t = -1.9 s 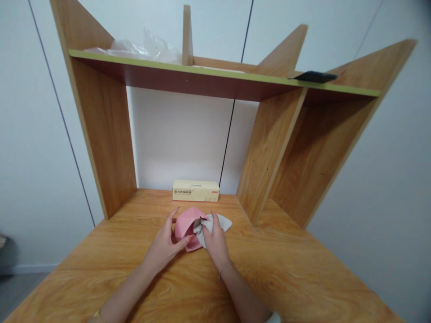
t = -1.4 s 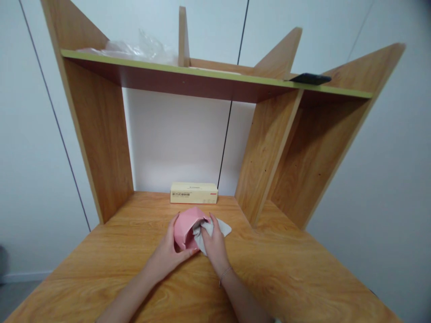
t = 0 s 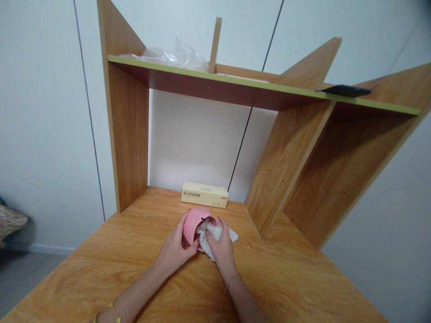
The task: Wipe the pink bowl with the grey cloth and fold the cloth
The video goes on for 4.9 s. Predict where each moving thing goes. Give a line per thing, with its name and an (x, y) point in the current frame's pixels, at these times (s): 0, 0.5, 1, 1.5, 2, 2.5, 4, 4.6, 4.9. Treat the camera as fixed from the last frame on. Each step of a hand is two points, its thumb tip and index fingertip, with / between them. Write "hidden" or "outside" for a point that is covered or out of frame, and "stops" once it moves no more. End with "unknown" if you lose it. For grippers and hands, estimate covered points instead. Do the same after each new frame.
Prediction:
pink bowl: (198, 224) (198, 234) (200, 225) (198, 235) (200, 225) (199, 235) (199, 237) (204, 226) (199, 233)
left hand: (196, 241)/(189, 213) (196, 250)/(197, 217) (200, 244)/(189, 213) (197, 251)/(195, 219) (201, 245)/(189, 213) (197, 250)/(192, 219) (196, 252)/(196, 217) (205, 246)/(190, 212) (197, 247)/(195, 215)
right hand: (210, 231)/(218, 218) (207, 233)/(217, 218) (210, 230)/(218, 218) (213, 233)/(223, 215) (212, 232)/(219, 217) (215, 230)/(225, 215) (214, 232)/(227, 212) (217, 231)/(227, 216) (213, 232)/(225, 216)

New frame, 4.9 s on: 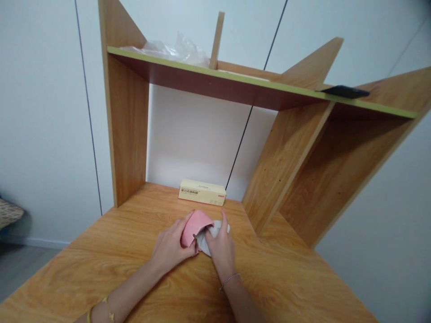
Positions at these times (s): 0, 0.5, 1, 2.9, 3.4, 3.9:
pink bowl: (195, 229) (198, 235) (199, 220) (200, 219) (197, 226) (193, 231)

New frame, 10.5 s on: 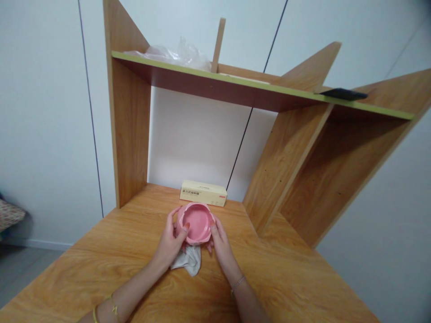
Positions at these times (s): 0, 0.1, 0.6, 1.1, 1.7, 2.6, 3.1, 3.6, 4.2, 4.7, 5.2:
pink bowl: (197, 223) (198, 225) (228, 227) (229, 228) (231, 229) (234, 230) stops
grey cloth: (189, 257) (189, 257) (187, 249) (187, 249) (183, 247) (187, 248) (209, 236) (223, 219) (233, 256) (212, 252) (220, 260)
left hand: (188, 223)/(181, 211) (190, 224)/(183, 211) (182, 226)/(189, 224) (181, 228)/(185, 229) (174, 220)/(179, 223) (181, 220)/(184, 215) (182, 223)/(186, 223) (198, 255)/(206, 236) (186, 256)/(197, 245) (181, 242)/(189, 241) (182, 243)/(189, 243)
right hand: (212, 222)/(207, 216) (211, 223)/(207, 215) (240, 220)/(233, 225) unknown

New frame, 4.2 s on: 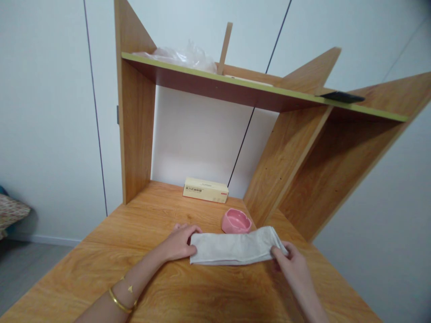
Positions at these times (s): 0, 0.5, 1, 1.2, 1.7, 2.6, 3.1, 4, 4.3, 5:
grey cloth: (236, 248) (217, 245) (224, 253) (240, 251) (248, 252) stops
left hand: (192, 248)/(202, 238) (187, 236)/(194, 235) (188, 236)/(195, 236) (188, 237)/(195, 237) (186, 228)/(192, 229) (187, 231)/(189, 238) stops
right hand: (272, 246)/(272, 246) (213, 250)/(212, 243) (238, 267)/(224, 257) (255, 264)/(241, 254) (203, 251)/(193, 237) (194, 240)/(190, 228) stops

